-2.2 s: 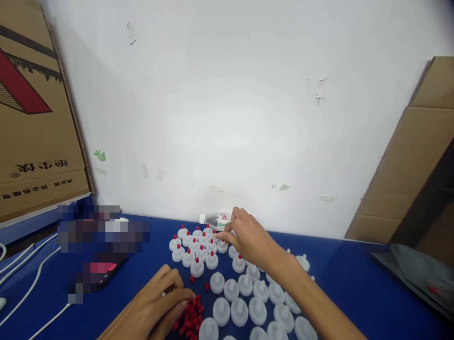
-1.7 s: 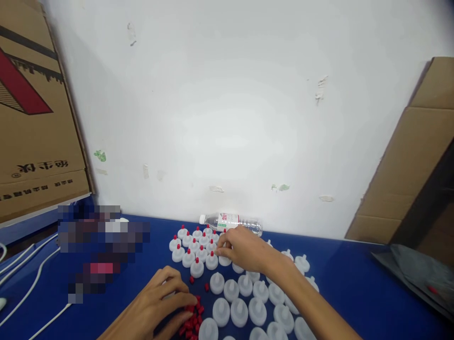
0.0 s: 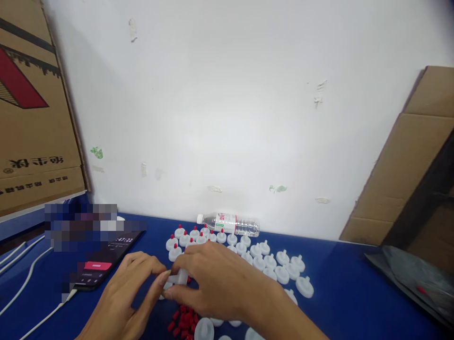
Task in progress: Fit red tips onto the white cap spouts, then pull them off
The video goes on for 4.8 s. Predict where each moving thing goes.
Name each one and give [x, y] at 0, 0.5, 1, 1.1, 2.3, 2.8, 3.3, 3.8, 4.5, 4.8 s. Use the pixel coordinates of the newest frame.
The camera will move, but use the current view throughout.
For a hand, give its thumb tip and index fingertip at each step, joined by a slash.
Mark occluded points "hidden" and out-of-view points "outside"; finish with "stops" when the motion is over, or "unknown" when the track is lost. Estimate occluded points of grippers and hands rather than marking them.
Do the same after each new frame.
white spouted cap: [180, 278] [181, 279] [226, 237] [225, 241] hidden hidden hidden hidden hidden hidden
white spouted cap: [221, 237] hidden hidden hidden [189, 291] [222, 222] [227, 230] hidden hidden hidden
white spouted cap: [209, 261] [209, 261] [209, 261] [209, 261] [209, 261] [209, 261] [209, 261] [209, 261] [209, 263] [214, 231]
left hand: [167, 274]/[166, 280] [165, 281]/[162, 295] [181, 305]/[182, 309] [183, 308]/[189, 307] unknown
right hand: [163, 293]/[174, 278] [180, 283]/[185, 275] [218, 235]/[222, 235] [217, 236]/[221, 239] [177, 335]/[181, 282] [222, 226]/[214, 227] [223, 228]/[220, 230] [216, 248]/[219, 248] [207, 258]/[211, 255] [208, 231]/[206, 229]

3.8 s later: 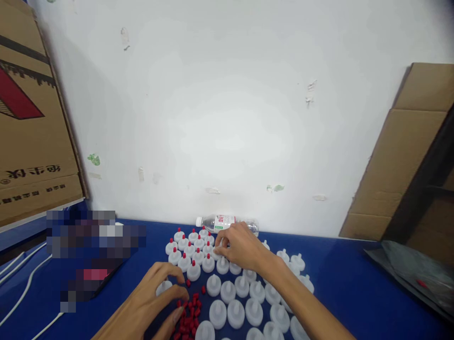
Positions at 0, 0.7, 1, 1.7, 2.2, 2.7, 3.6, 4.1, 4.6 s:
white spouted cap: [208, 264] [208, 265] [211, 233] [213, 245] [214, 253] [205, 268] stops
white spouted cap: hidden hidden hidden hidden hidden [207, 251] [178, 289] [217, 232] [210, 242]
left hand: [181, 307]/[189, 303] [176, 293]/[182, 288] [168, 282]/[173, 278] [158, 279]/[151, 309] [185, 311]/[189, 315] [173, 297]/[185, 308] [167, 289]/[172, 288] [166, 288]/[167, 306] [177, 296]/[193, 293]
right hand: [215, 250]/[218, 250] [206, 260]/[210, 257] [205, 234]/[203, 232] [193, 246]/[182, 250] [209, 246]/[212, 245] [205, 246]/[207, 254] [170, 301]/[149, 269] [212, 238]/[208, 230] [211, 244]/[203, 241]

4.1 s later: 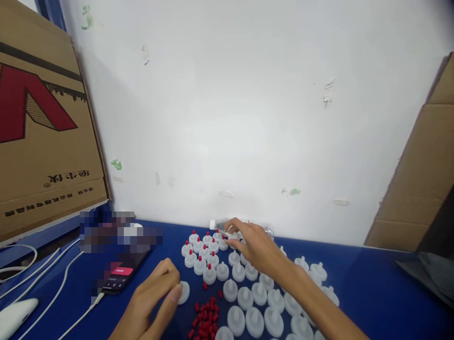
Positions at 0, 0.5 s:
white spouted cap: [233, 237] [225, 247]
left hand: [187, 291]/[188, 309] [196, 300]/[212, 298]
right hand: [228, 242]/[223, 234] [226, 248]/[218, 245]

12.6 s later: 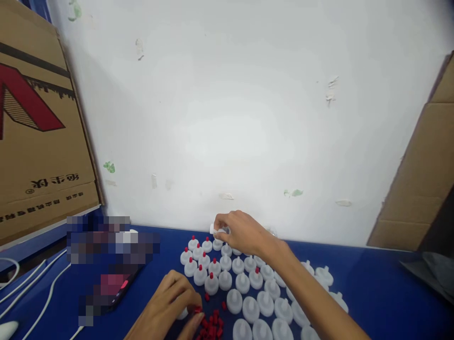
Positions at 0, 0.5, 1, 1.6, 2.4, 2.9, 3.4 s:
white spouted cap: [222, 231] [215, 253] hidden hidden hidden hidden hidden
white spouted cap: [214, 268] [214, 268] [215, 266] [213, 314] [186, 284] [228, 230] [216, 267]
right hand: [218, 234]/[217, 231] [217, 252]/[215, 252] [216, 269]/[216, 263] [206, 321]/[207, 316] [186, 288]/[196, 291] [225, 233]/[225, 233] [219, 262]/[222, 263]

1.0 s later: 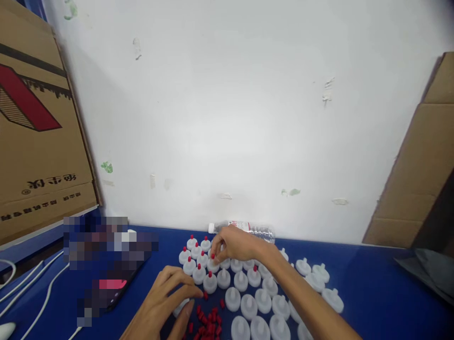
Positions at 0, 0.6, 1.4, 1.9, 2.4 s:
white spouted cap: [214, 264] [211, 312] [184, 283] [227, 229] [215, 266]
left hand: [189, 302]/[203, 301] [203, 315]/[202, 301] [176, 278]/[179, 294] [194, 296]/[197, 311] [198, 317]/[206, 319]
right hand: [214, 268]/[215, 261] [204, 318]/[205, 314] [184, 287]/[194, 290] [223, 232]/[223, 232] [217, 261]/[220, 262]

